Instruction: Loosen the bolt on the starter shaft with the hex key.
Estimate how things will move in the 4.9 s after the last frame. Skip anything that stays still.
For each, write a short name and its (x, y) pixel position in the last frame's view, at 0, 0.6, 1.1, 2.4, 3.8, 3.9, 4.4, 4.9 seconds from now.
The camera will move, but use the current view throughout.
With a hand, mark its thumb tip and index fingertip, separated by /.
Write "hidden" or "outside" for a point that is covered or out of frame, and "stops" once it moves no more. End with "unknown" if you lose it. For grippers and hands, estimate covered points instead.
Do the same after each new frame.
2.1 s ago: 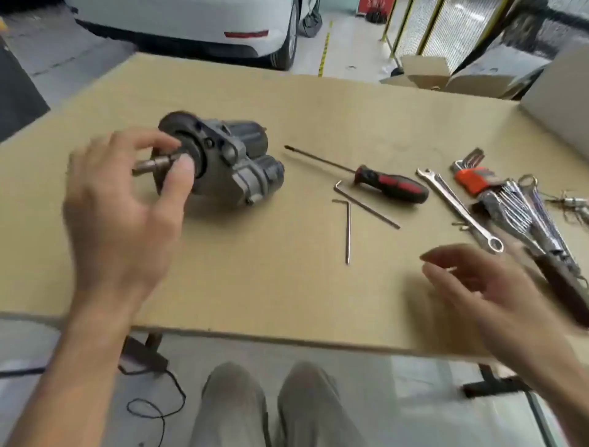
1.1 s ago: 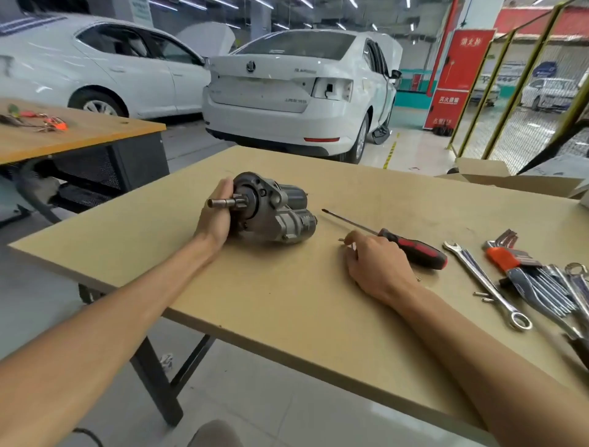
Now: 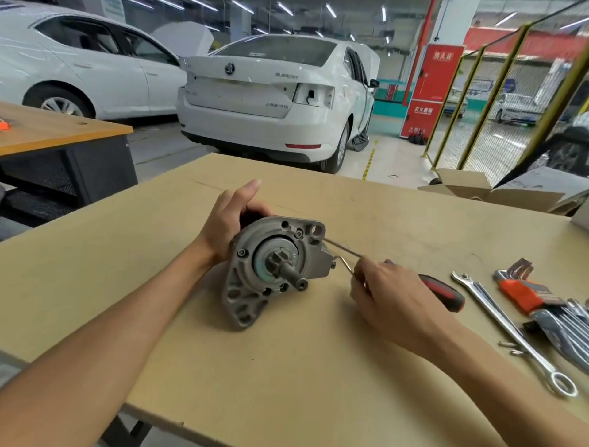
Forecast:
grey and black starter motor: (272, 260) (270, 251) (274, 244) (261, 244) (263, 246) (263, 246) (264, 245) (284, 241)
thin silver hex key: (348, 265) (373, 243) (398, 224) (355, 246) (338, 246) (342, 249) (355, 229) (393, 225)
left hand: (260, 182)/(278, 226) (224, 180)/(259, 210) (252, 191)/(267, 211) (242, 178)/(260, 208) (333, 237)/(325, 217) (337, 241)/(326, 233) (327, 228)/(318, 230) (293, 201)/(291, 195)
right hand: (350, 274)/(362, 284) (377, 228)/(379, 241) (414, 213)/(393, 217) (360, 243)/(350, 234) (355, 239)/(349, 235) (358, 236)/(352, 238) (377, 221)/(357, 235) (412, 217)/(397, 237)

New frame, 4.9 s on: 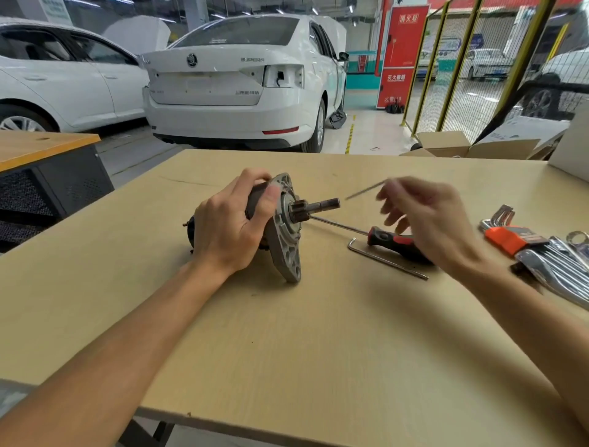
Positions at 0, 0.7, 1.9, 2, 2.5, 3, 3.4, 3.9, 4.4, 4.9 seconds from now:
grey and black starter motor: (267, 224) (268, 223) (253, 232) (254, 231) (253, 231) (255, 231) (262, 230) (263, 229) (267, 229) (263, 233)
thin silver hex key: (370, 189) (331, 263) stops
longer silver hex key: (385, 262) (390, 275) (328, 213) (322, 217) (321, 214) (321, 202) (317, 210) (315, 211) (314, 214) (303, 226)
left hand: (268, 182)/(267, 177) (262, 179)/(267, 179) (301, 214)/(288, 201) (302, 214)/(289, 204) (311, 215)/(296, 215) (308, 214)/(292, 218) (310, 234)/(290, 184) (294, 222)/(283, 190) (239, 175)/(258, 191) (232, 175)/(255, 196)
right hand: (390, 180)/(378, 202) (368, 260)/(386, 255) (340, 207)/(328, 218) (340, 212)/(331, 225) (338, 215)/(330, 221) (360, 183)/(353, 229) (347, 202)/(346, 235) (343, 202)/(343, 230) (344, 209)/(336, 234) (323, 228)/(317, 234)

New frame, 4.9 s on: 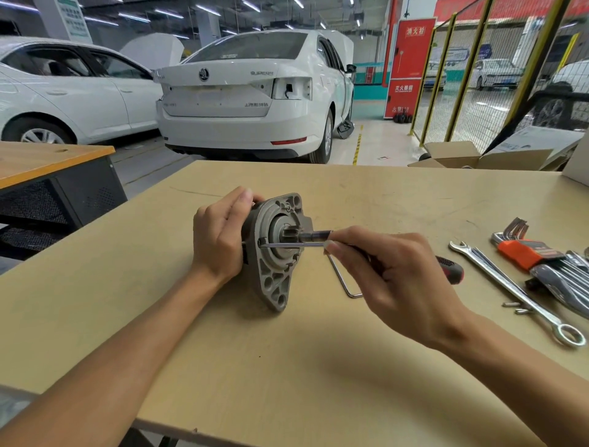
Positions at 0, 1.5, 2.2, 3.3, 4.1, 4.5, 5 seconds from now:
longer silver hex key: (311, 244) (336, 229) (332, 228) (337, 231) (342, 234) stops
left hand: (241, 189)/(263, 208) (320, 227)/(306, 230) stops
right hand: (331, 242)/(325, 248) (356, 217)/(405, 253) (367, 212)/(363, 253) (366, 210)/(370, 236) (376, 232)/(349, 230) (370, 219)/(379, 263) (372, 213)/(358, 245)

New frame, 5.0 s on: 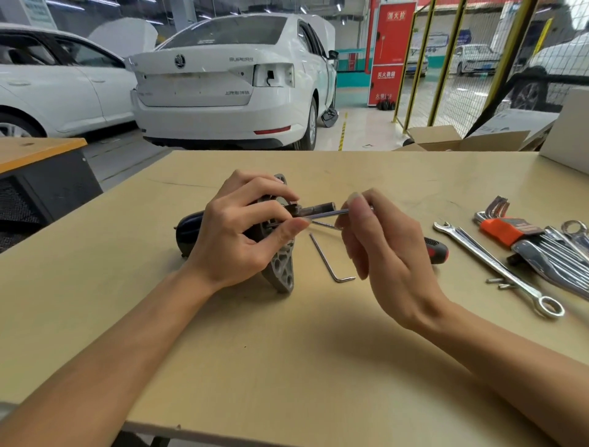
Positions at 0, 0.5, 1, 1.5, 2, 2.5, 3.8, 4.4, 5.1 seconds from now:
left hand: (300, 212)/(288, 217) (300, 206)/(288, 218) (300, 205)/(288, 217) (301, 215)/(289, 220) (297, 210)/(284, 219) (288, 207)/(280, 217) (297, 213)/(283, 218) stops
right hand: (353, 190)/(341, 225) (357, 214)/(334, 218) (382, 200)/(356, 233) (349, 186)/(357, 225) (341, 189)/(337, 216) (353, 209)/(343, 224) (346, 188)/(333, 224) (360, 208)/(332, 203) (339, 197)/(336, 228)

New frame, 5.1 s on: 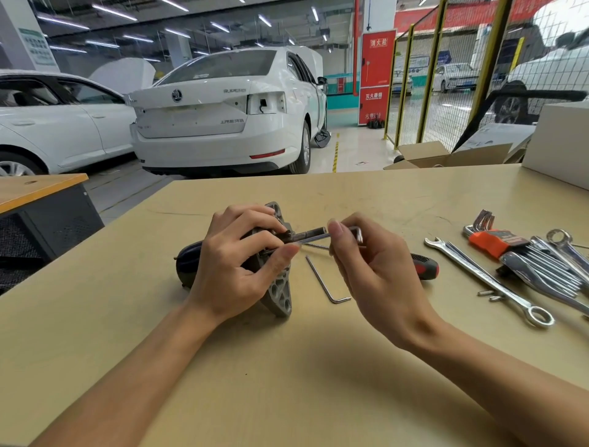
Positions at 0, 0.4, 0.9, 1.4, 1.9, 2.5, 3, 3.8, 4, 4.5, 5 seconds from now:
right hand: (329, 221)/(329, 251) (338, 219)/(328, 247) (350, 198)/(368, 263) (338, 217)/(337, 253) (352, 237)/(328, 247) (351, 200)/(351, 265) (330, 216)/(331, 238) (333, 217)/(327, 234) (343, 206)/(349, 272) (343, 209)/(340, 255) (338, 218)/(326, 238)

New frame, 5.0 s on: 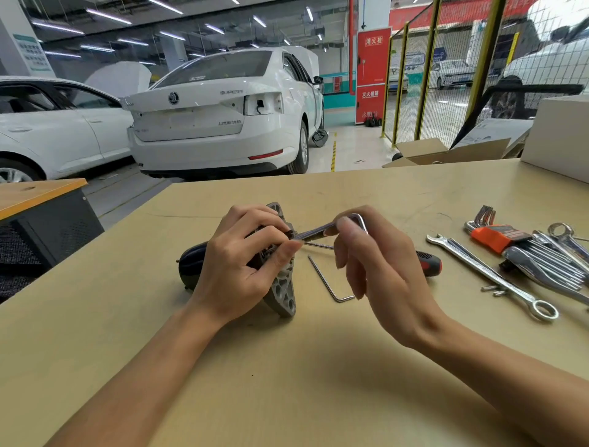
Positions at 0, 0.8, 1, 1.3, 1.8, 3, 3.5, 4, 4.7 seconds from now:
right hand: (342, 219)/(330, 239) (351, 205)/(364, 254) (341, 212)/(357, 252) (334, 215)/(337, 237) (338, 213)/(332, 237) (344, 216)/(336, 235) (348, 211)/(329, 232) (355, 232)/(328, 237) (342, 211)/(348, 248)

